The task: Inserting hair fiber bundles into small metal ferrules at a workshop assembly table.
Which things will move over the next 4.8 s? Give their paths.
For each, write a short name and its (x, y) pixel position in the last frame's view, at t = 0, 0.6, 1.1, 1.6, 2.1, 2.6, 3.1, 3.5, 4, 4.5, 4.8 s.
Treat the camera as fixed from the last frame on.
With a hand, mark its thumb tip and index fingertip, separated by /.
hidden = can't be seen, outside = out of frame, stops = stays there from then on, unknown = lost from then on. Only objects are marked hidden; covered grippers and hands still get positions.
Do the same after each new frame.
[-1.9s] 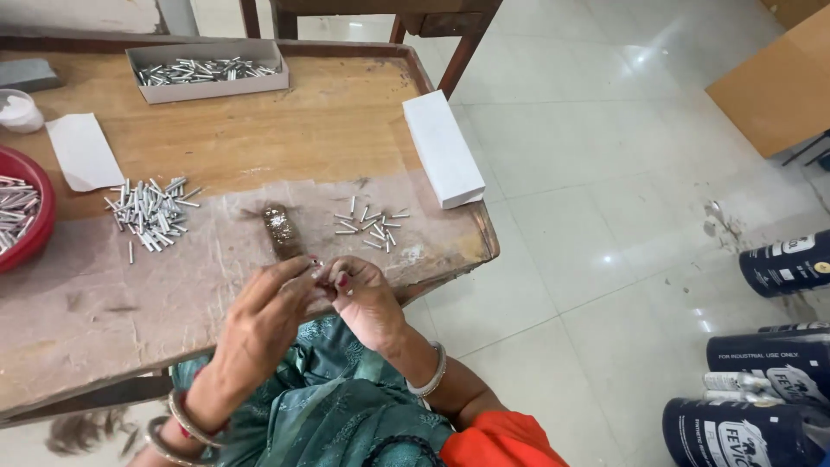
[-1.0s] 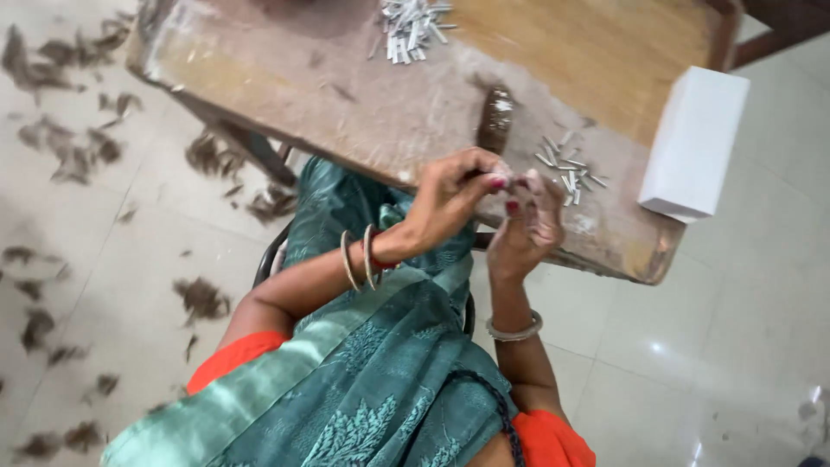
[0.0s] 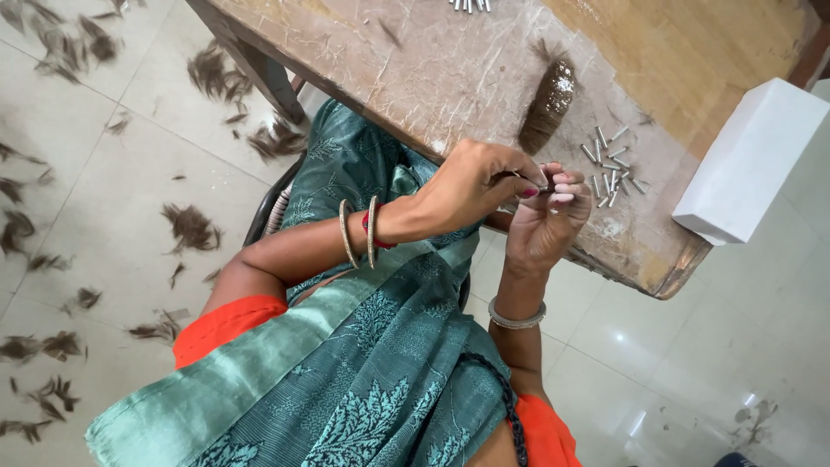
small metal ferrule: (541, 191) (539, 195) (532, 189) (536, 178) (531, 163) (532, 165) (529, 157) (523, 153) (532, 156) (547, 203) (547, 210)
small brown hair tuft: (550, 188) (547, 196) (538, 190) (547, 182) (552, 165) (544, 168) (538, 160) (542, 159) (548, 157) (563, 210) (557, 213)
left hand: (527, 188)/(539, 175) (521, 188)/(531, 180) (505, 177)/(518, 177) (521, 170)/(527, 164) (512, 159)/(511, 152) (513, 162)/(513, 156) (514, 158)/(516, 150) (510, 151)/(511, 142) (511, 151)/(514, 142) (524, 196)/(533, 180) (535, 211)/(540, 192)
right hand: (561, 200)/(567, 191) (552, 199)/(555, 196) (541, 183)/(542, 182) (546, 182)/(542, 170) (547, 192)/(583, 137) (548, 168)/(548, 152) (541, 159)/(539, 142) (544, 161)/(531, 152) (609, 335)/(632, 338) (568, 233)/(596, 214) (566, 219)/(567, 214)

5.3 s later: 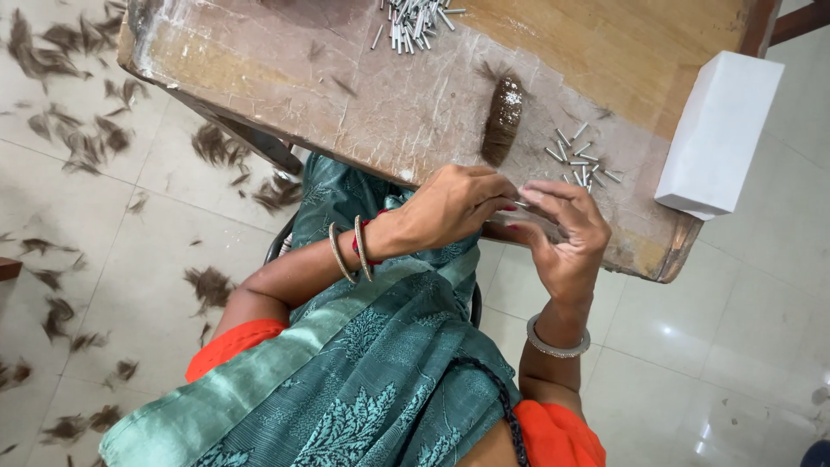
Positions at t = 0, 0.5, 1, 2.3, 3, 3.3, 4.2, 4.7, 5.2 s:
small metal ferrule: (519, 205) (516, 212) (532, 221) hidden hidden hidden hidden hidden hidden
small brown hair tuft: hidden hidden hidden hidden hidden (488, 152) (498, 171) (497, 168) (526, 155)
left hand: (501, 204)/(508, 196) (492, 210)/(504, 205) (504, 213)/(514, 205) (433, 114)/(448, 66) (466, 155)/(471, 141) (463, 159)/(460, 149) (489, 172)/(493, 164) (486, 154)/(483, 147) (514, 156)/(514, 162)
right hand: (520, 212)/(528, 194) (534, 214)/(527, 210) (541, 214)/(544, 213) (492, 152)/(502, 143) (478, 154)/(491, 145) (492, 155)/(504, 149) (499, 184)/(497, 177) (512, 167)/(515, 159) (522, 161)/(532, 151)

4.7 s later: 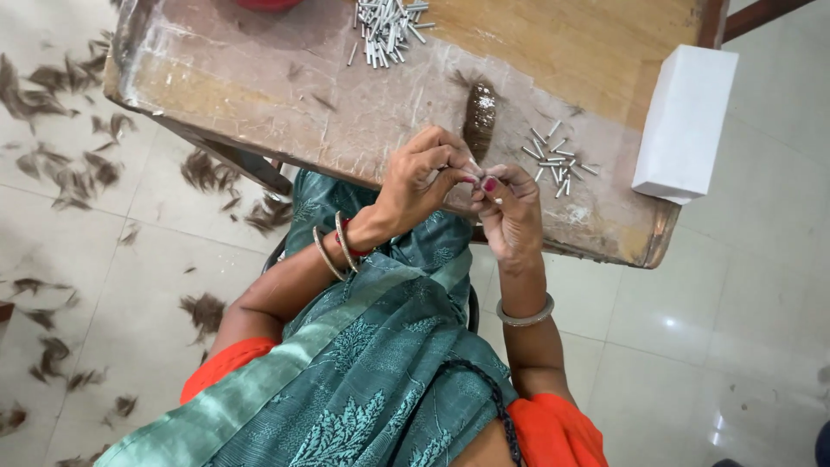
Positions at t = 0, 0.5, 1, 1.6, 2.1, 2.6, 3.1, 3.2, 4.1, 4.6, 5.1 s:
small metal ferrule: hidden hidden hidden hidden (524, 171) (509, 178) (505, 164) (503, 166) (493, 184) (493, 188) (484, 189)
small brown hair tuft: (480, 183) (507, 168) (534, 180) (543, 186) (528, 177) (515, 177) (515, 166) (513, 166) (508, 182) (507, 187) (494, 190)
left hand: (467, 170)/(463, 164) (495, 171)/(496, 176) (496, 116)/(497, 121) (444, 33)/(422, 34) (489, 196)/(516, 176) (489, 201)/(505, 181) (495, 164)/(497, 158) (495, 163)/(500, 165) (474, 186)/(484, 172) (474, 189)/(481, 177) (464, 187)/(472, 179)
right hand: (495, 181)/(497, 172) (503, 174)/(512, 164) (540, 175)/(542, 180) (553, 191)/(557, 187) (527, 186)/(523, 172) (508, 191)/(502, 172) (513, 180)/(521, 161) (509, 179)/(522, 162) (519, 190)/(521, 188) (512, 194)/(517, 184) (498, 191)/(501, 190)

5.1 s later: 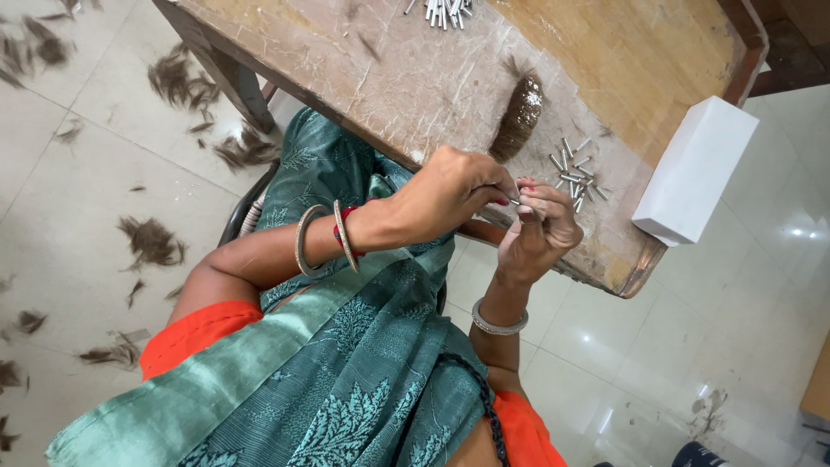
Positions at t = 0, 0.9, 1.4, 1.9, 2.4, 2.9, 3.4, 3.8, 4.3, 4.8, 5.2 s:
small metal ferrule: (514, 201) (499, 186) (502, 181) (511, 195) (516, 197) (513, 216) (516, 229) (606, 146) stops
left hand: (497, 195)/(507, 189) (495, 182)/(492, 176) (491, 178)/(486, 169) (502, 190)/(499, 176) (508, 204)/(514, 195) (504, 213)/(511, 210) (503, 225)/(504, 218) (504, 158)/(515, 113) (459, 136)/(476, 88) (474, 142)/(489, 96) (490, 183)/(507, 162)
right hand: (526, 206)/(527, 205) (513, 194)/(511, 181) (532, 199)/(536, 176) (526, 206)/(528, 183) (540, 200)/(534, 197) (532, 215)/(535, 217) (534, 229)/(549, 222) (543, 203)/(555, 160) (494, 190)/(508, 189) (498, 183)/(507, 179) (493, 177)/(506, 179)

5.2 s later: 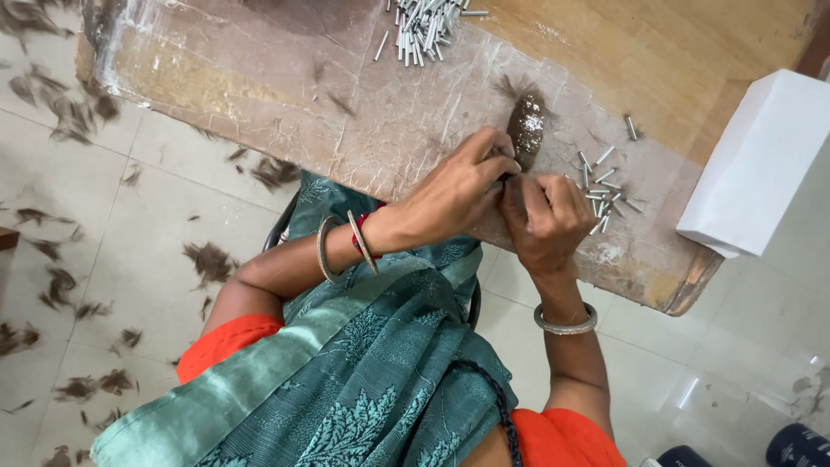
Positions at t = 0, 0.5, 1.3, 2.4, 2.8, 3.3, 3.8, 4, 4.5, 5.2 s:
small metal ferrule: hidden hidden hidden hidden hidden (511, 180) (539, 215) (534, 201) (538, 176) (536, 193)
small brown hair tuft: hidden (513, 189) (530, 203) (533, 203) (556, 219) (520, 215) (538, 206) (535, 200) (547, 175) (548, 186)
left hand: (499, 189)/(514, 164) (495, 187)/(500, 164) (517, 209)/(528, 200) (517, 198)/(523, 200) (396, 42)/(415, 49) (477, 177)/(492, 167) (511, 235)/(533, 220) (517, 215)/(533, 202) (528, 172)/(533, 176) (526, 191)/(532, 174)
right hand: (504, 180)/(520, 179) (518, 192)/(528, 189) (531, 213)/(529, 207) (533, 205)/(538, 206) (567, 207)/(563, 214) (540, 219)/(538, 218) (529, 216)/(531, 200) (529, 210)/(529, 190) (537, 193)/(550, 179) (562, 201)/(563, 203)

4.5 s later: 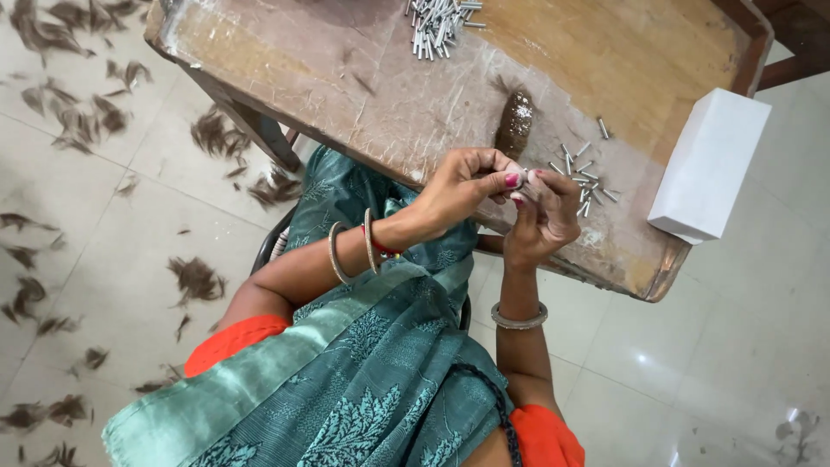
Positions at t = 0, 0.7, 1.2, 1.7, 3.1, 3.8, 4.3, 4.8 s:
small metal ferrule: (523, 176) (521, 190) (528, 201) (524, 203) (507, 188) (510, 190) (514, 193) (521, 202)
small brown hair tuft: (530, 175) (532, 188) (535, 201) (531, 204) hidden hidden hidden hidden
left hand: (514, 172)/(518, 178) (513, 187)/(518, 173) (514, 198)/(522, 190) (510, 198)/(518, 192) (490, 179)/(496, 174) (494, 187)/(491, 178) (498, 188)/(499, 179) (506, 201)/(509, 195)
right hand: (522, 191)/(533, 179) (544, 200)/(545, 203) (543, 211)/(546, 203) (538, 211)/(542, 204) (513, 185)/(513, 181) (531, 195)/(522, 181) (533, 199)/(525, 187) (537, 199)/(533, 195)

